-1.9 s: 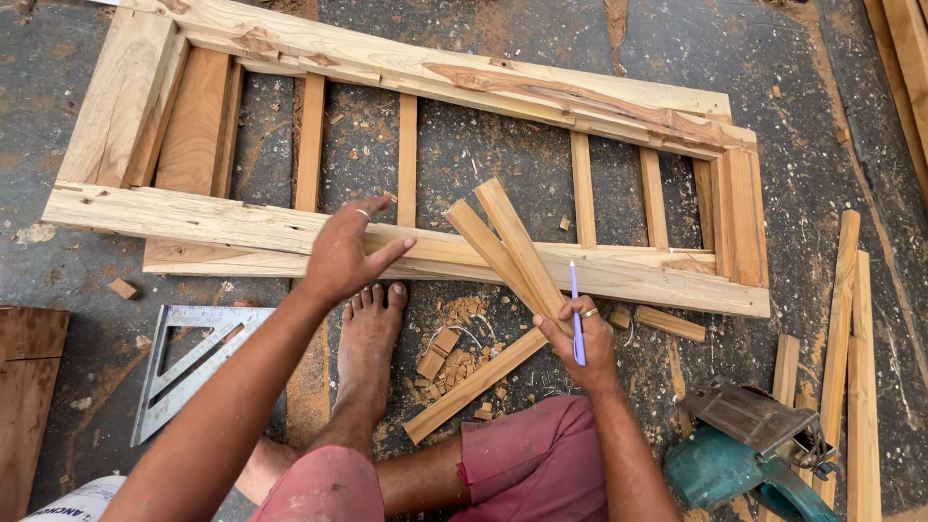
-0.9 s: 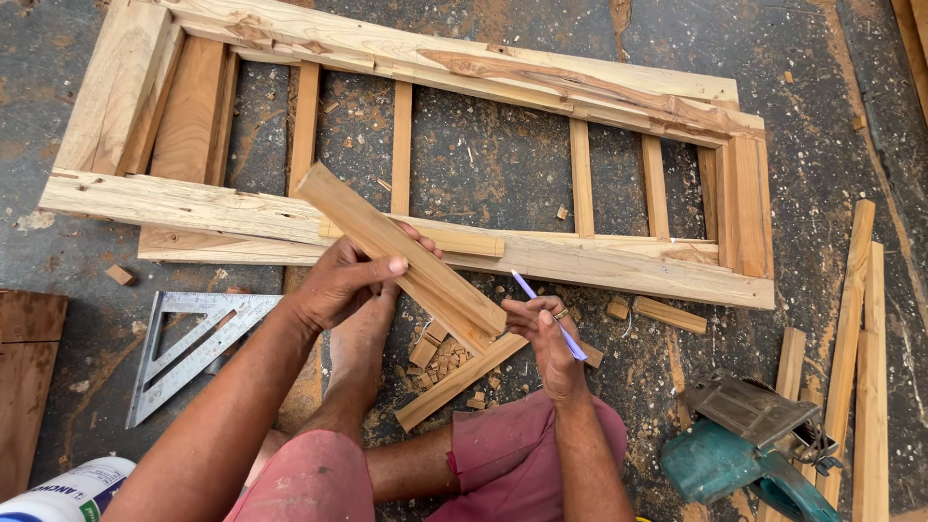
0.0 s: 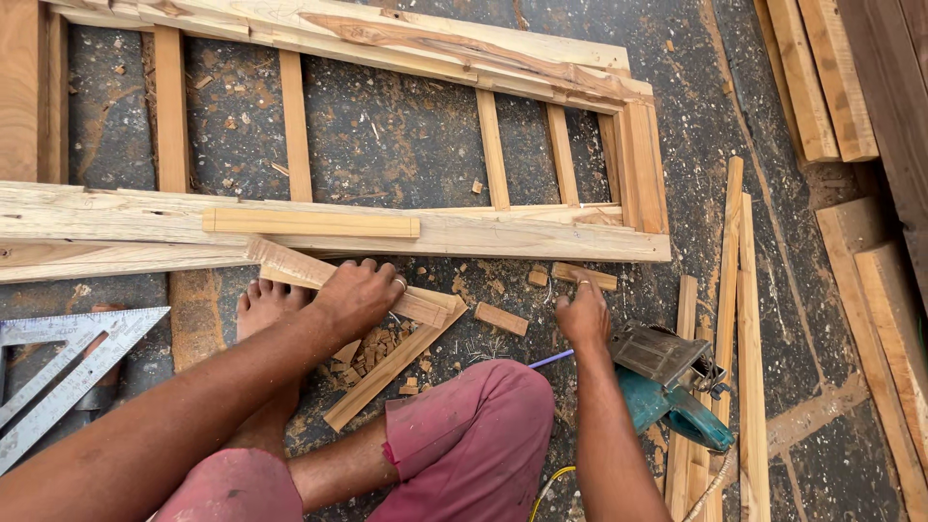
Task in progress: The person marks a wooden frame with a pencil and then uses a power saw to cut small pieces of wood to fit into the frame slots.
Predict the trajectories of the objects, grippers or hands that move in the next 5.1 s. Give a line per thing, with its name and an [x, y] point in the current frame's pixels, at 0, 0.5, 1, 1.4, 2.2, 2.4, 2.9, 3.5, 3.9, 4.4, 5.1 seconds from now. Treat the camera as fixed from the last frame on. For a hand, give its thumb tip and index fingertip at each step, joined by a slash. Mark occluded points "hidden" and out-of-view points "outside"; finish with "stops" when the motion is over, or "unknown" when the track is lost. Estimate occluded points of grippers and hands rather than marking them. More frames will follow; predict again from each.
pale marked wooden strip: [312, 222] [312, 222] [312, 222] [312, 222] [312, 222] [312, 222] [312, 222] [312, 222] [312, 222] [312, 222] [345, 275]
darker brown wooden strip: [348, 284] [286, 238] [283, 241] [289, 242] [168, 174] [156, 148] [149, 161] [166, 166] [161, 183] stops
pale marked wooden strip: [362, 293] [369, 279] [369, 279] [369, 279] [369, 279] [369, 279] [384, 273] [415, 352] [357, 242] [81, 193] [133, 233]
pale wooden strip: [394, 364] [394, 364] [394, 364] [394, 364] [394, 364] [394, 364] [394, 364] [414, 362] [358, 251] [83, 208] [139, 242]
short wooden offcut: [584, 276] [578, 290] [493, 240] [456, 225] [441, 218] stops
left hand: [377, 304]/[387, 289] [347, 246]/[353, 206] [358, 250]/[345, 206] [340, 255]/[344, 218] [200, 185]/[156, 172] [191, 164]/[145, 158] [171, 181]/[137, 166] [203, 158]/[160, 132] [387, 253]/[400, 199] [138, 209]/[111, 178] [416, 263]/[420, 218]
right hand: [564, 305]/[572, 280] [574, 304]/[587, 282] [511, 270]/[519, 241] [469, 245]/[466, 217] [537, 286]/[548, 268] [469, 314]/[472, 287] [459, 286]/[452, 260] [474, 320]/[459, 304] [444, 243]/[430, 206] [595, 303]/[617, 274] [776, 452]/[730, 462]

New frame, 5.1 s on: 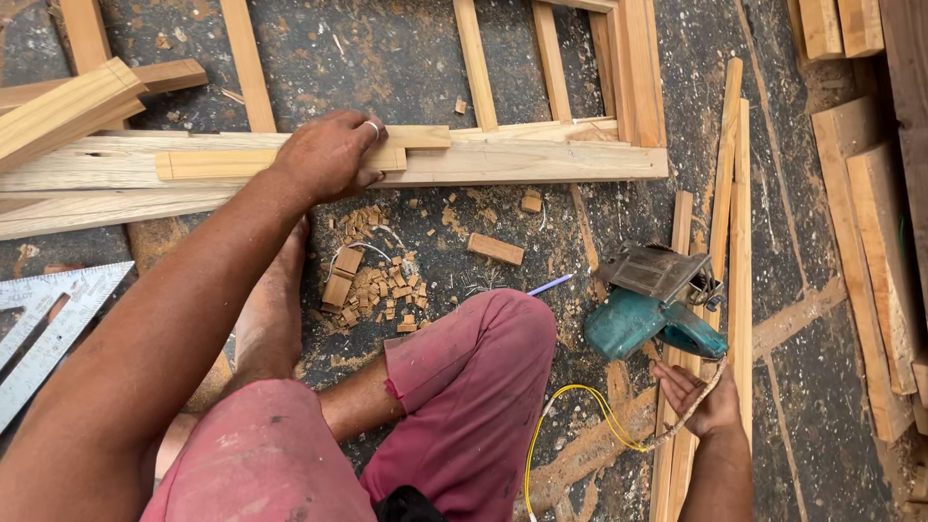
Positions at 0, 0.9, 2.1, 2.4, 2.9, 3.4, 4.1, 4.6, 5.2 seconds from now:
teal power saw: [652, 304] [595, 297] [428, 170] [422, 170] [403, 178] [400, 177] [394, 175] stops
pale marked wooden strip: [276, 162] [276, 149] stops
right hand: [729, 357]/[686, 369] [720, 318]/[708, 309] [575, 100]/[517, 137] [567, 99]/[514, 141] [557, 108]/[504, 141] [555, 102]/[503, 136] [551, 98]/[501, 135] [550, 91]/[500, 131] [547, 88]/[500, 128]

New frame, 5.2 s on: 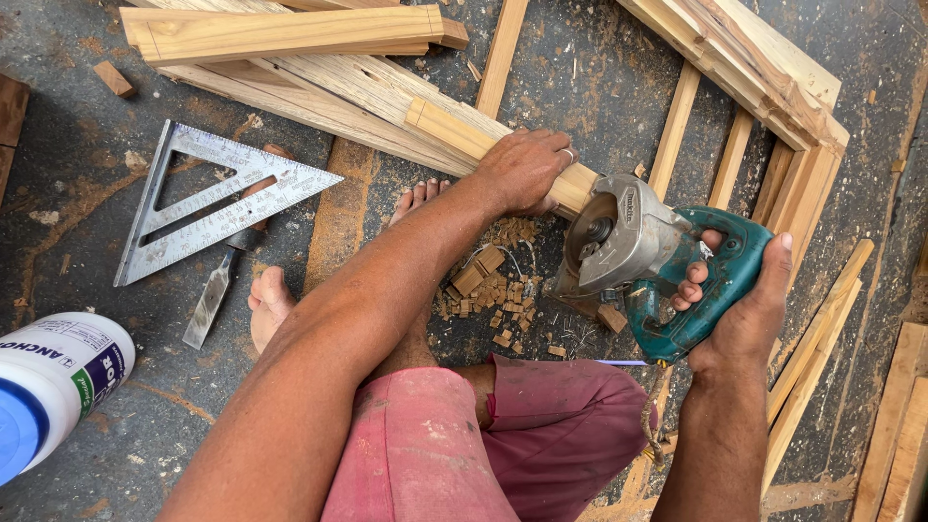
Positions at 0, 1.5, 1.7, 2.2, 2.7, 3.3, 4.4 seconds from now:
teal power saw: [661, 265] [665, 247] [666, 244] [673, 231] [685, 196] [742, 255] [742, 286]
left hand: [546, 203]/[571, 158] [541, 201]/[569, 156] [542, 201]/[570, 156] [541, 201]/[568, 155] [543, 200]/[569, 153] [506, 197]/[520, 130] [528, 191]/[523, 213]
right hand: [794, 240]/[707, 240] [807, 217]/[718, 224] [808, 212]/[722, 221] [817, 196]/[729, 213] [838, 151]/[749, 176] [924, 225]/[814, 241] [920, 282]/[812, 270]

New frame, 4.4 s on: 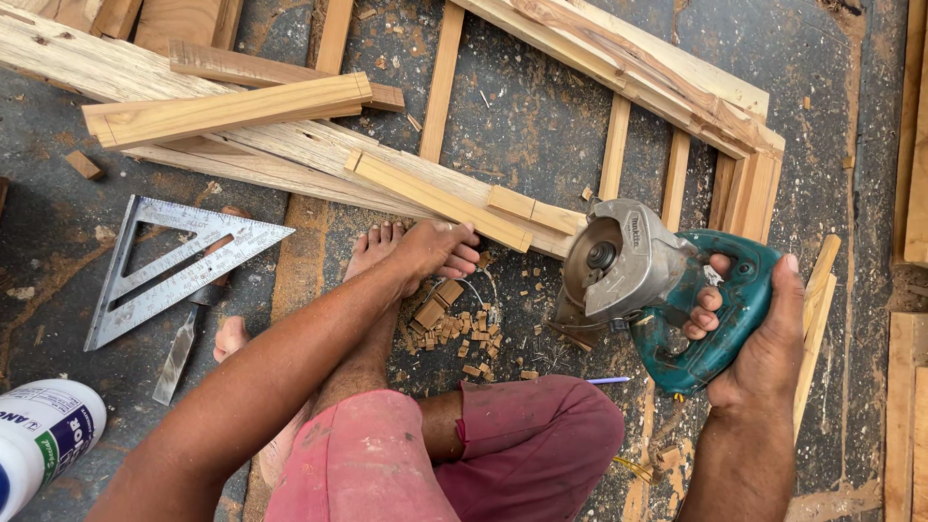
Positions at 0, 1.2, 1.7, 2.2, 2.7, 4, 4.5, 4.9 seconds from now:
teal power saw: [664, 287] [596, 283] [586, 276] [587, 273] [586, 269] [586, 260] [591, 248] [595, 238]
left hand: [473, 225]/[473, 246] [493, 235]/[508, 203] [491, 233]/[500, 206] stops
right hand: [804, 262]/[720, 264] [702, 249]/[634, 256] [690, 246]/[625, 254] [688, 236]/[627, 247] [686, 230]/[624, 244] [688, 216]/[625, 232] [690, 205]/[628, 224] [696, 187]/[632, 209]

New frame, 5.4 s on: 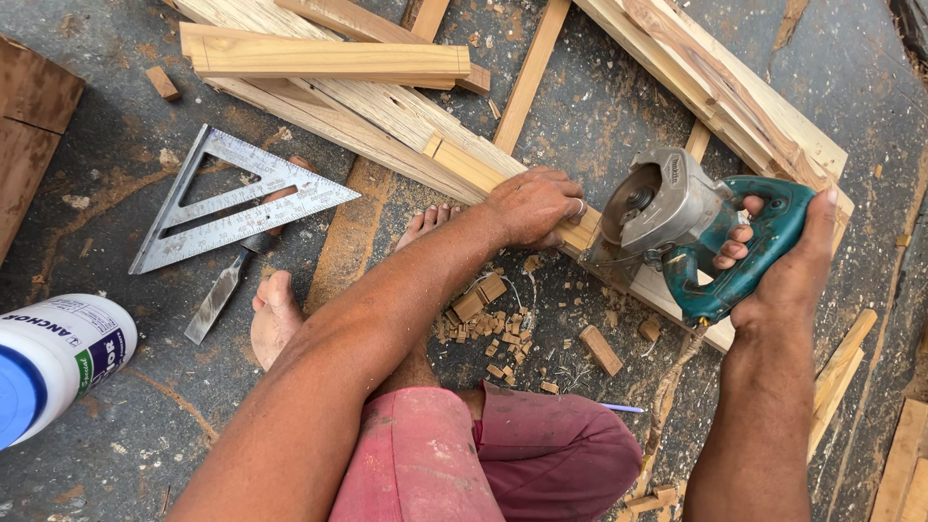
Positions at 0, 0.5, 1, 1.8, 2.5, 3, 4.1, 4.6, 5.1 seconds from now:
teal power saw: [699, 235] [746, 323] [742, 359] [741, 360] [744, 357] [742, 352] [729, 347] [675, 313] [665, 309]
pale marked wooden strip: [508, 193] [517, 188] [517, 200] [475, 171] [542, 67] stops
pale marked wooden strip: [331, 59] [331, 59] [331, 59] [331, 59] [331, 59] [451, 126] [512, 180] [518, 183] [518, 185]
left hand: [555, 245]/[572, 218] [535, 236]/[547, 187] [514, 203]/[531, 195] [511, 185]/[504, 200] [526, 36]/[512, 6] [508, 170]/[528, 143] [568, 233]/[585, 202] [571, 236]/[584, 207] [565, 237]/[592, 196]
right hand: [844, 194]/[754, 208] [899, 301]/[802, 300] [858, 333]/[784, 333] [854, 320]/[783, 328] [858, 318]/[786, 327] [856, 311]/[782, 321] [852, 320]/[774, 323] [809, 311]/[725, 300] [785, 307]/[709, 303]

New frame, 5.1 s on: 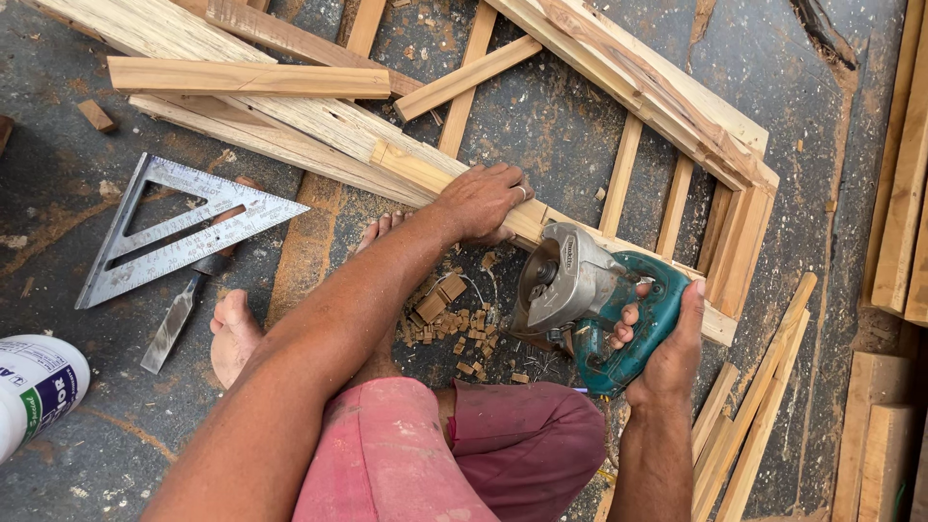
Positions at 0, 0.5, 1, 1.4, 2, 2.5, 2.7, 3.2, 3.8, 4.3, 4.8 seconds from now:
teal power saw: [602, 300] [605, 296] [601, 290] [602, 288] [606, 282] [610, 275] [610, 271] [613, 262] [623, 240] [651, 212] [685, 327]
left hand: [506, 238]/[528, 195] [505, 237]/[527, 194] [503, 236]/[526, 193] [503, 236]/[525, 193] [504, 235]/[527, 192] [501, 233]/[526, 193] [502, 235]/[525, 193] [502, 234]/[526, 193] [503, 231]/[527, 192] [501, 230]/[526, 191] [478, 227]/[479, 168]
right hand: [707, 286]/[641, 290] [709, 281]/[641, 279] [708, 272]/[640, 271] [709, 267]/[640, 270] [714, 259]/[645, 262] [717, 245]/[651, 256] [719, 239]/[654, 254] [722, 224]/[654, 238] [732, 192]/[664, 213] [770, 167]/[691, 187] [792, 287]/[721, 298]

